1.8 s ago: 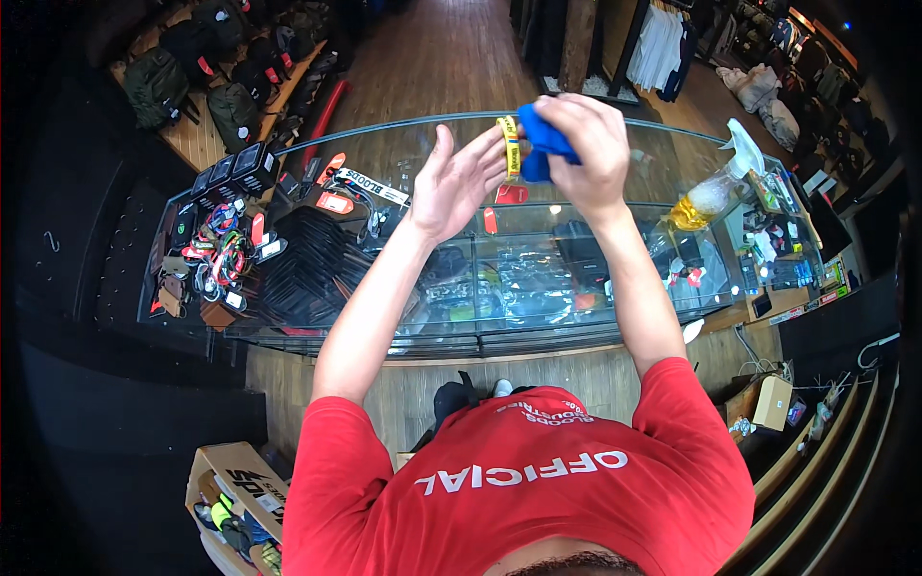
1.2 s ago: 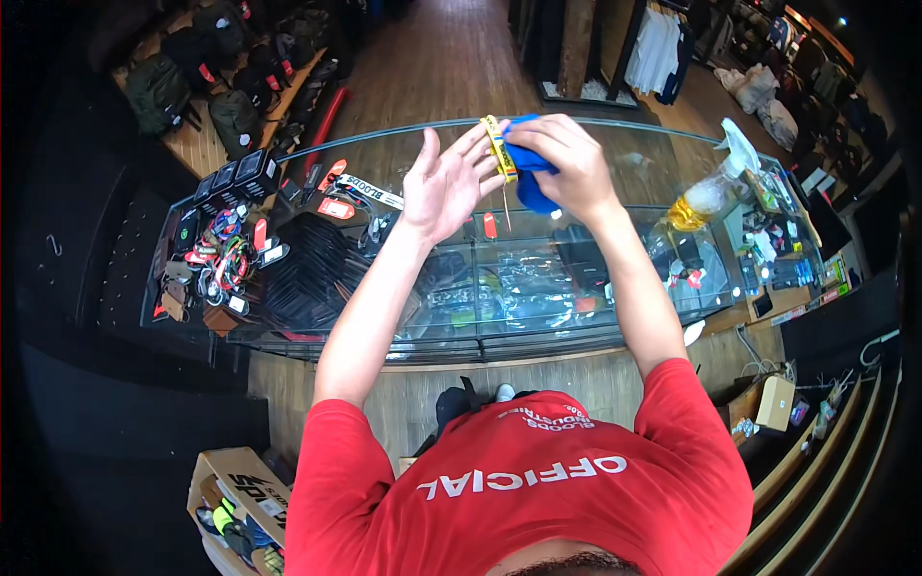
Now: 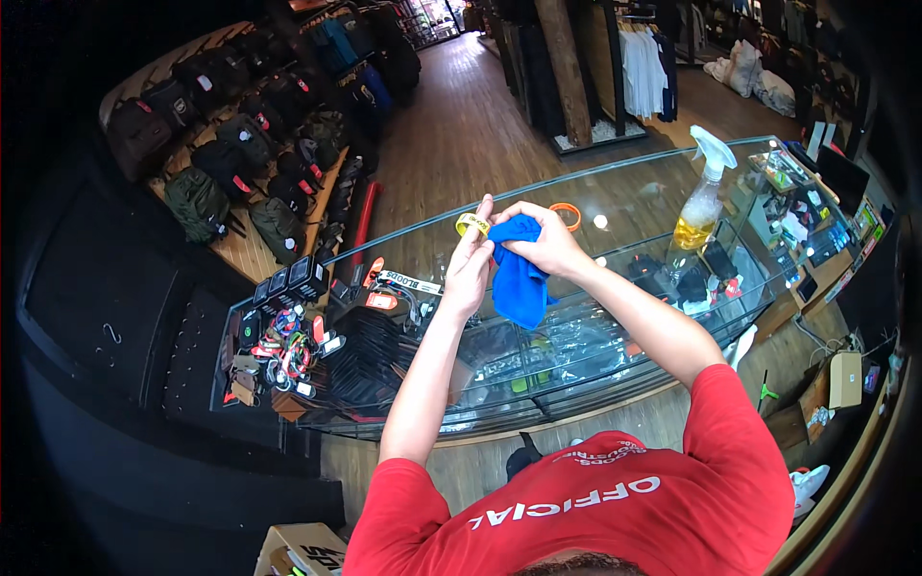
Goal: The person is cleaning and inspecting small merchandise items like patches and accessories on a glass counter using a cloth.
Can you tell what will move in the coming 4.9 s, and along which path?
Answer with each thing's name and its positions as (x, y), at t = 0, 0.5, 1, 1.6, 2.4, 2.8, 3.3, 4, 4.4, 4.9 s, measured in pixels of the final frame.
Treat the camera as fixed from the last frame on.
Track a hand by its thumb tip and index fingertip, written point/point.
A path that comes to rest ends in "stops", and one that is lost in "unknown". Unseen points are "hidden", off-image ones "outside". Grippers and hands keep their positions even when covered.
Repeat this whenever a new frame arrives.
blue cleaning cloth: (519, 274) (517, 281) (511, 270) (525, 271) (519, 268) (537, 273) (498, 288) (589, 254) (614, 233) (614, 233)
yellow wristband with red tag: (473, 226) (487, 229) (484, 230) (459, 230) (483, 226) (468, 229) (458, 230) (459, 231) (465, 239) (451, 229)
left hand: (493, 244)/(487, 203) (481, 231)/(503, 223) (461, 229)/(499, 209) (426, 222)/(453, 189) (448, 225)/(490, 203) (432, 220)/(465, 194) (427, 224)/(457, 198) (447, 224)/(465, 209) (430, 222)/(447, 249) (419, 214)/(454, 206)
right hand: (503, 244)/(499, 226) (506, 245)/(497, 223) (506, 248)/(494, 230) (518, 254)/(507, 239) (517, 233)/(511, 214) (521, 254)/(512, 254) (508, 267)/(494, 255) (571, 216)/(574, 206) (492, 294)/(479, 247) (513, 230)/(504, 218)

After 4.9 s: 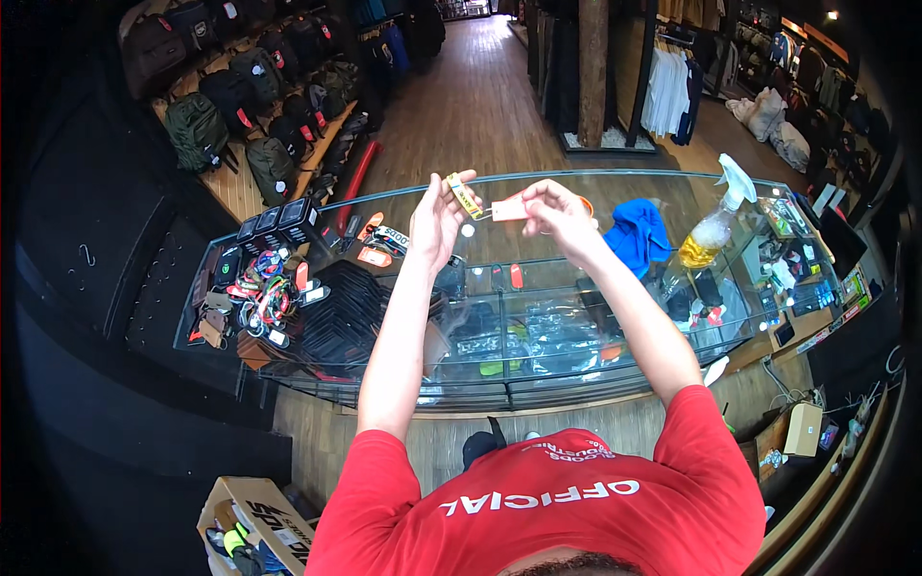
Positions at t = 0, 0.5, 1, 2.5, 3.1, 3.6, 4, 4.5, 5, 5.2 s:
yellow wristband with red tag: (465, 196) (460, 186) (497, 214) (513, 219) (506, 223) (515, 226) (520, 211) (519, 206) (516, 213) (512, 224)
left hand: (436, 174)/(472, 174) (436, 179)/(450, 176) (479, 195)/(493, 204) (516, 217)/(518, 204) (517, 221)/(516, 214) (517, 225)/(515, 210) (509, 216)/(516, 201) (503, 214)/(513, 192) (507, 221)/(510, 204) (515, 221)/(514, 209)
right hand: (528, 210)/(521, 196) (531, 215)/(528, 196) (530, 221)/(526, 222) (525, 213)/(520, 199) (524, 234)/(514, 205) (524, 220)/(516, 218) (534, 198)/(527, 194) (536, 197)/(525, 189) (529, 209)/(525, 193) (520, 219)/(519, 204)

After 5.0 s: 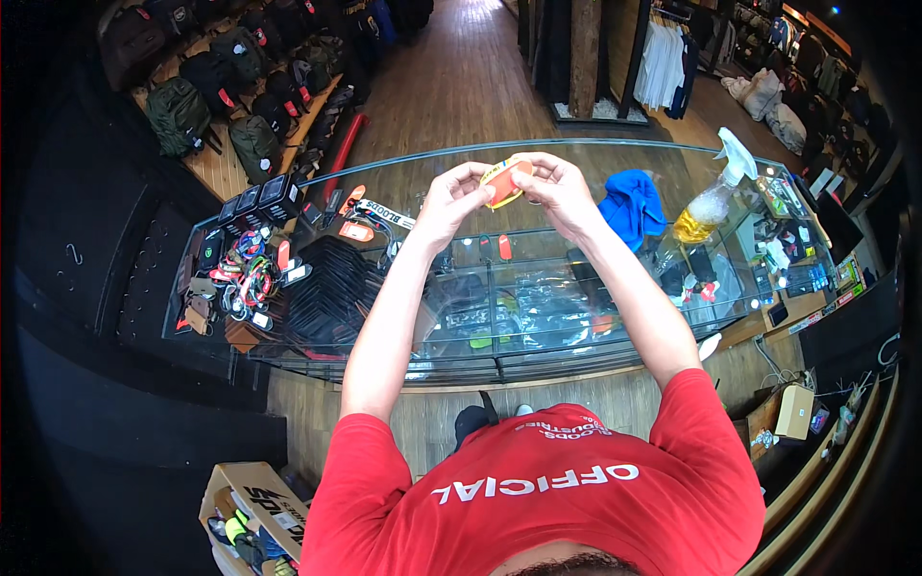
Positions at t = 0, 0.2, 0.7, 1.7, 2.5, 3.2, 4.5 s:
left hand: (493, 191)/(497, 173) (502, 191)/(501, 179) (508, 193)/(508, 173) (494, 177)/(498, 158) (499, 184)/(493, 151) (492, 177)/(494, 157) (517, 205)/(507, 164)
right hand: (516, 178)/(512, 161) (507, 189)/(506, 173) (516, 185)/(511, 171) (509, 182)/(510, 161) (506, 183)/(512, 154) (502, 202)/(500, 189) (512, 177)/(512, 171)

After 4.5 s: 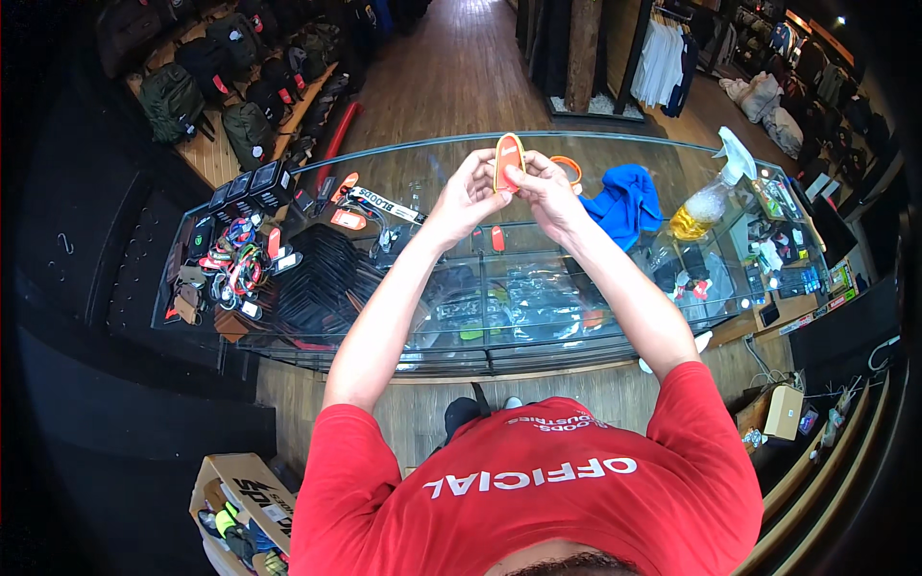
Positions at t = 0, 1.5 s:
left hand: (513, 196)/(504, 154) (520, 191)/(523, 170)
right hand: (509, 168)/(508, 161) (526, 160)/(524, 157)

